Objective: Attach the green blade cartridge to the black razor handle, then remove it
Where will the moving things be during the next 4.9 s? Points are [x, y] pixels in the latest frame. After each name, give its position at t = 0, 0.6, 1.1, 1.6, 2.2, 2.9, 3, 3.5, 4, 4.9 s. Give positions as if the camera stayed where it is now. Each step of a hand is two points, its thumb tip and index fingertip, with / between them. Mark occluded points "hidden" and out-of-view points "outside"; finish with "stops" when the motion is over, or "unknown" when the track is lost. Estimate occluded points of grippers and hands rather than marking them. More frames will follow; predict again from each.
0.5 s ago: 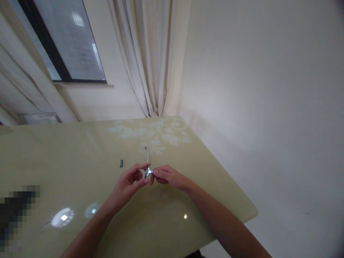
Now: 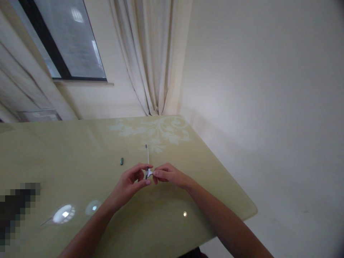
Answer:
black and silver razor handle: [154, 173] [154, 173] [168, 157] [181, 147] [173, 152] [166, 159] [165, 159] [166, 162] [166, 162] [164, 175]
green blade cartridge: [147, 174] [147, 174] [152, 161] [170, 150] stops
green blade cartridge: [122, 161] [122, 161] [122, 161] [122, 161] [122, 161] [123, 160] [133, 158] [152, 167] [154, 170] [150, 165]
left hand: [151, 180]/[151, 168] [150, 180]/[151, 168] [154, 165]/[153, 155] [171, 155]/[168, 148] [121, 162]/[115, 156] [124, 161]/[124, 158] [134, 161]/[134, 155] [153, 171]/[152, 161] [156, 175]/[156, 164] [156, 174]/[158, 174]
right hand: [154, 172]/[157, 184] [153, 173]/[158, 182] [170, 147]/[165, 164] [185, 137]/[178, 150] [174, 143]/[169, 156] [165, 151]/[161, 164] [161, 154]/[159, 165] [153, 169]/[152, 169] [154, 171]/[157, 171] [157, 180]/[154, 172]

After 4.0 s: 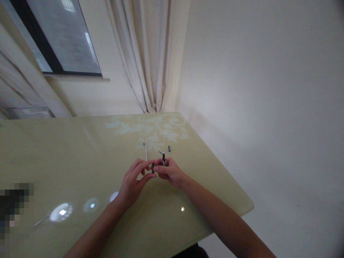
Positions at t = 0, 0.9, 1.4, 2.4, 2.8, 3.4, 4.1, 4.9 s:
black and silver razor handle: [164, 160] [163, 173] [160, 163] [159, 165] [159, 166] [159, 166] [159, 165] [159, 162]
green blade cartridge: [153, 168] [148, 163] [145, 161] [146, 165] [147, 165] [148, 166] [148, 164] [145, 160]
left hand: [154, 173]/[154, 162] [154, 172]/[156, 172] [147, 166]/[148, 156] [149, 171]/[150, 159] [150, 171]/[150, 159] [151, 170]/[152, 160] [151, 170]/[151, 157] [148, 164]/[148, 156]
right hand: [153, 169]/[155, 169] [155, 178]/[152, 171] [155, 165]/[154, 167] [154, 169]/[151, 168] [154, 169]/[151, 169] [154, 170]/[152, 171] [154, 167]/[154, 170] [152, 165]/[151, 166]

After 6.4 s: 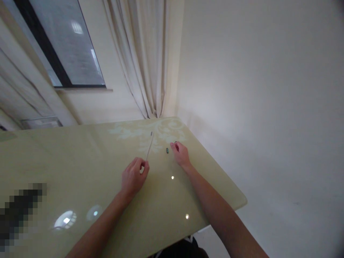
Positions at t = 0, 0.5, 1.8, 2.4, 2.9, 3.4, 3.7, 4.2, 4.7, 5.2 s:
green blade cartridge: [167, 150] [167, 150] [151, 166] [157, 170] [153, 165] [153, 164] [154, 165] [155, 166] [151, 163] [144, 160]
white toothbrush with dark bristles: [149, 148] [183, 138] [149, 151] [152, 150] [151, 149] [152, 148] [153, 148] [153, 148] [153, 148] [152, 152]
left hand: [146, 162]/[144, 167] [165, 154]/[163, 148] [154, 170]/[151, 162] [157, 173]/[156, 171] [153, 168]/[153, 160] [153, 167]/[152, 159] [154, 169]/[153, 159] [155, 170]/[154, 158] [152, 166]/[150, 156] [146, 162]/[145, 155]
right hand: [171, 143]/[171, 149] [177, 139]/[174, 147] [153, 164]/[155, 169] [157, 166]/[158, 168] [158, 156]/[155, 164] [154, 162]/[154, 167] [155, 161]/[155, 167] [154, 162]/[156, 167] [158, 156]/[155, 164] [158, 158]/[157, 161]

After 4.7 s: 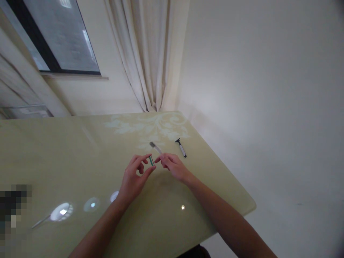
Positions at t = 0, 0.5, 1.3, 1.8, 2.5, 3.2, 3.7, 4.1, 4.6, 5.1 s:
green blade cartridge: [152, 161] [145, 157] [106, 116] stops
white toothbrush with dark bristles: [160, 152] [159, 155] [165, 151] [162, 153] [160, 154] [160, 153] [158, 152] [166, 147] [161, 151] [160, 152]
green blade cartridge: hidden hidden hidden hidden hidden hidden hidden [150, 154] [155, 160] [152, 162]
left hand: [153, 165]/[151, 155] [147, 161]/[145, 153] [146, 163]/[145, 166] [148, 167]/[148, 170] [141, 158]/[145, 162] unknown
right hand: [160, 155]/[156, 163] [160, 157]/[158, 160] [166, 150]/[162, 155] [163, 153]/[160, 158] [162, 155]/[160, 159] [161, 154]/[160, 158] [159, 154]/[159, 158] [156, 159]/[157, 152] [152, 167]/[154, 155] [153, 167]/[152, 157]

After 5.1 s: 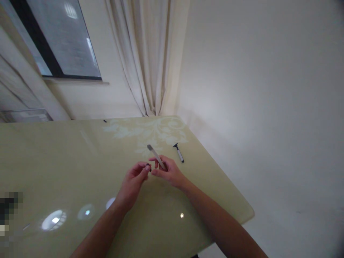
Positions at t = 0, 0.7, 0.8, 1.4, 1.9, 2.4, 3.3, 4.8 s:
white toothbrush with dark bristles: [157, 156] [158, 158] [160, 158] [160, 162] [158, 165] [160, 163] [161, 158] [157, 161]
left hand: [151, 166]/[151, 167] [153, 174]/[153, 164] [154, 175]/[153, 162] [151, 169]/[151, 164] [152, 169]/[152, 166] [153, 172]/[153, 165] [148, 170]/[145, 161] [146, 169]/[142, 160]
right hand: [151, 172]/[149, 162] [152, 178]/[152, 171] [152, 178]/[153, 169] [151, 178]/[153, 166] [151, 180]/[153, 167] [152, 176]/[154, 167] [163, 160]/[159, 159] [159, 165]/[157, 164]

